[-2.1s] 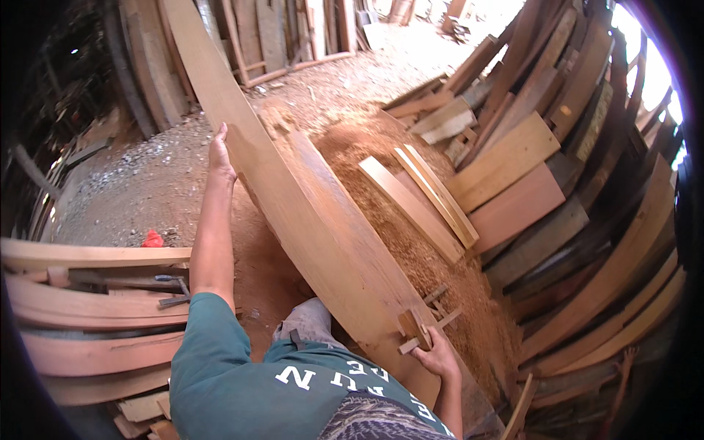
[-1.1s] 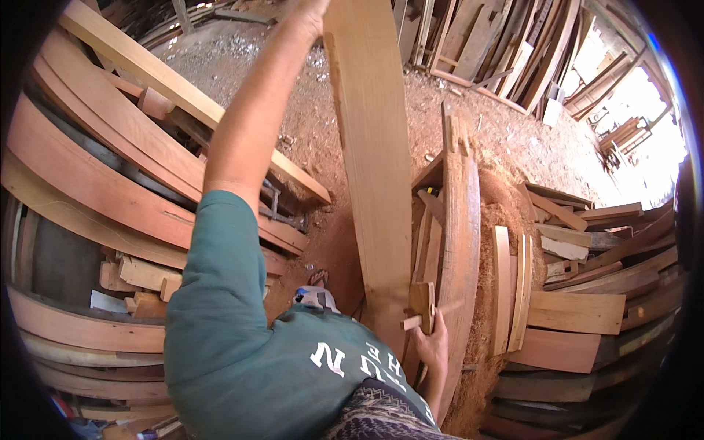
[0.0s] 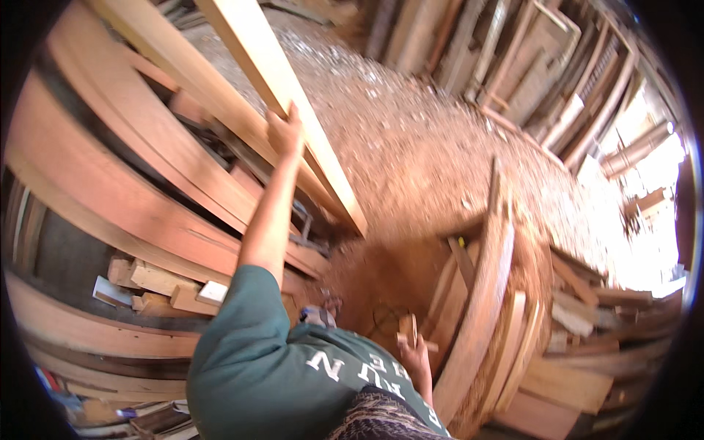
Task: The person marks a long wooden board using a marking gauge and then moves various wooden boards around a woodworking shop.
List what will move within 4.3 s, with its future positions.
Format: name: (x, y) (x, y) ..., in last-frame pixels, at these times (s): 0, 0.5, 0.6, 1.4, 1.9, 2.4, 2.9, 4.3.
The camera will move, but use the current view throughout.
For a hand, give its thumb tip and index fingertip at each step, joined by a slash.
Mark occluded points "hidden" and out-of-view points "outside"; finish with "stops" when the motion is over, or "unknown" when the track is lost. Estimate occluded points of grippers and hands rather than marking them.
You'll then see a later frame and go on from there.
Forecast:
long pale yellow wooden board: (280, 88) (218, 98) (218, 98) (278, 158) stops
long reddish wooden board: (99, 332) (99, 332) (99, 332) (99, 332) (99, 332) (109, 351) (107, 346) (219, 247)
wooden marking gauge: (409, 333) (399, 310) (398, 305) (401, 317) (402, 324) (390, 329) (376, 335) (345, 321)
left hand: (290, 102)/(274, 110) (248, 126)/(239, 139) (247, 130)/(238, 142) (274, 306)/(270, 309) (221, 362)/(222, 363) (87, 319)/(76, 350) (85, 316)/(67, 349) (189, 323)/(200, 220)
right hand: (398, 340)/(404, 337) (393, 318)/(397, 316) (392, 313)/(395, 312) (391, 317)/(397, 312) (400, 333)/(405, 327) (402, 347)/(409, 336) (373, 345)/(378, 342) (325, 350)/(350, 316)

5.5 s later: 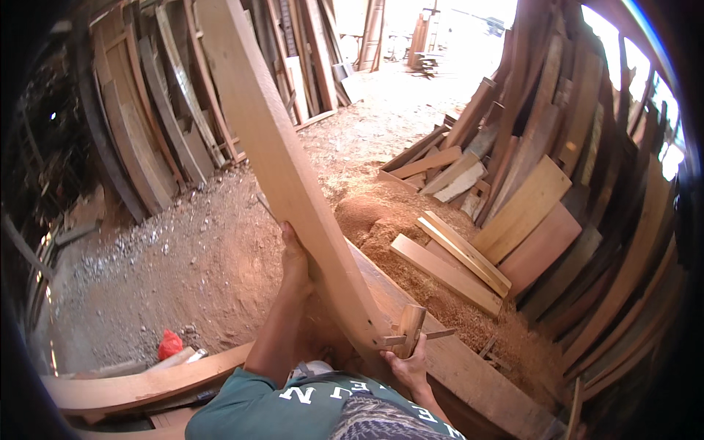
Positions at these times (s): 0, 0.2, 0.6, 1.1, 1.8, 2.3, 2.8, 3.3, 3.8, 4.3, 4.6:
long reddish wooden board: (295, 198) (283, 207) (306, 232) (330, 257) (341, 264) (345, 278) (321, 247) (299, 224) (295, 214) stops
wooden marking gauge: (410, 331) (396, 317) (402, 303) (416, 297) (409, 310) (423, 308) (364, 231) (284, 185) (268, 181) (262, 168) (266, 178)
left hand: (281, 222)/(308, 223) (277, 224)/(301, 233) (297, 243)/(313, 255) (316, 257)/(326, 273) (342, 249)/(314, 256) (351, 271)/(322, 267) (315, 239)/(292, 244) (297, 206)/(277, 202) (299, 219)/(279, 214) (301, 222)/(280, 218) (303, 225)/(281, 222)
right hand: (383, 352)/(406, 334) (371, 335)/(395, 318) (380, 320)/(401, 306) (400, 316)/(415, 302) (404, 328)/(412, 307) (418, 320)/(424, 308) (360, 241)/(365, 230) (278, 191)/(288, 190) (259, 186)/(271, 181) (254, 177)/(266, 172) (257, 182)/(268, 176)

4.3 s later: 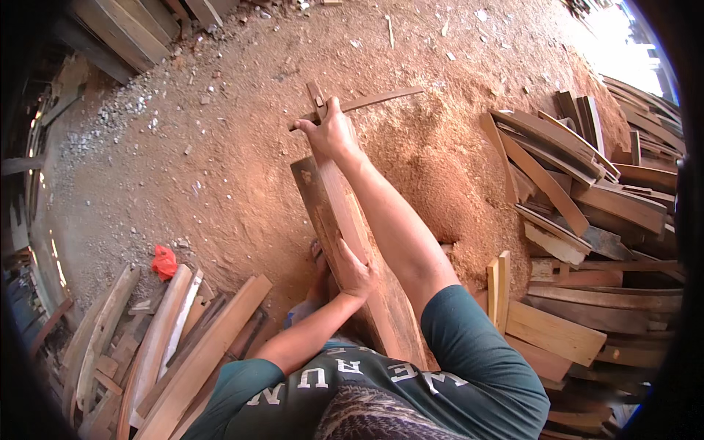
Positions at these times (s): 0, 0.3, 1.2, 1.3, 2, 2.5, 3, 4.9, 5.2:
long reddish wooden board: (357, 253) (358, 257) (367, 272) (371, 286) (411, 381) (405, 369) (403, 367) (411, 389) (412, 392)
wooden marking gauge: (322, 110) (329, 144) (424, 249) (455, 304) (459, 403) (445, 420) (445, 417) (430, 402) (435, 420)
left hand: (368, 257)/(336, 236) (369, 263)/(337, 242) (362, 238)/(332, 218) (354, 210)/(323, 191) (399, 382)/(415, 375) (396, 344)/(400, 344) (379, 314)/(399, 307) (417, 374)/(406, 374) (417, 375)/(404, 374)
right hand: (301, 133)/(330, 117) (306, 155)/(334, 135) (402, 263)/(423, 251) (435, 315)/(452, 305) (447, 408)/(456, 400) (435, 423)/(445, 415) (437, 422)/(446, 415) (419, 414)/(432, 401) (425, 428)/(436, 414)

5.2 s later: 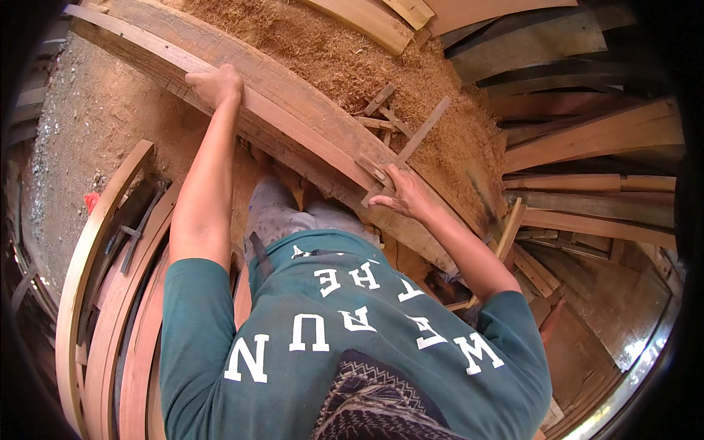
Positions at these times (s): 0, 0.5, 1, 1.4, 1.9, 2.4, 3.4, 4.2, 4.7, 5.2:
long reddish wooden board: (280, 126) (268, 120) (248, 106) (235, 95) (192, 70) (152, 40) (165, 38) hidden hidden hidden
wooden marking gauge: (380, 176) (372, 170) (338, 143) (288, 104) (332, 95) (384, 152) (402, 160) hidden hidden hidden
left hand: (222, 68)/(200, 77) (221, 70)/(200, 77) (224, 70)/(202, 77) (226, 71)/(202, 77) (225, 63)/(195, 75) (124, 9)/(113, 34) (116, 39)/(121, 37) (92, 74)/(103, 64) (47, 146)/(48, 129) (34, 219)/(30, 204)
right hand: (365, 203)/(376, 164) (355, 199)/(365, 155) (324, 175)/(339, 135) (280, 141)/(299, 102) (314, 118)/(336, 87) (355, 154)/(387, 162) (403, 137)/(418, 141) unknown

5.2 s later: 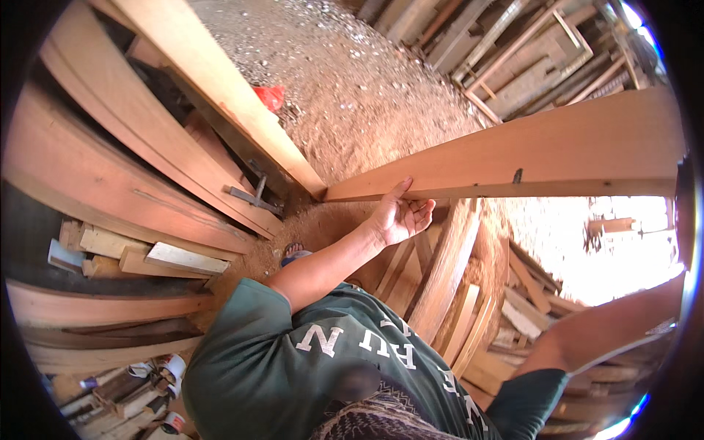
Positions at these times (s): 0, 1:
long reddish wooden board: (517, 156) outside
left hand: (406, 177)/(425, 188) (268, 127)/(297, 135)

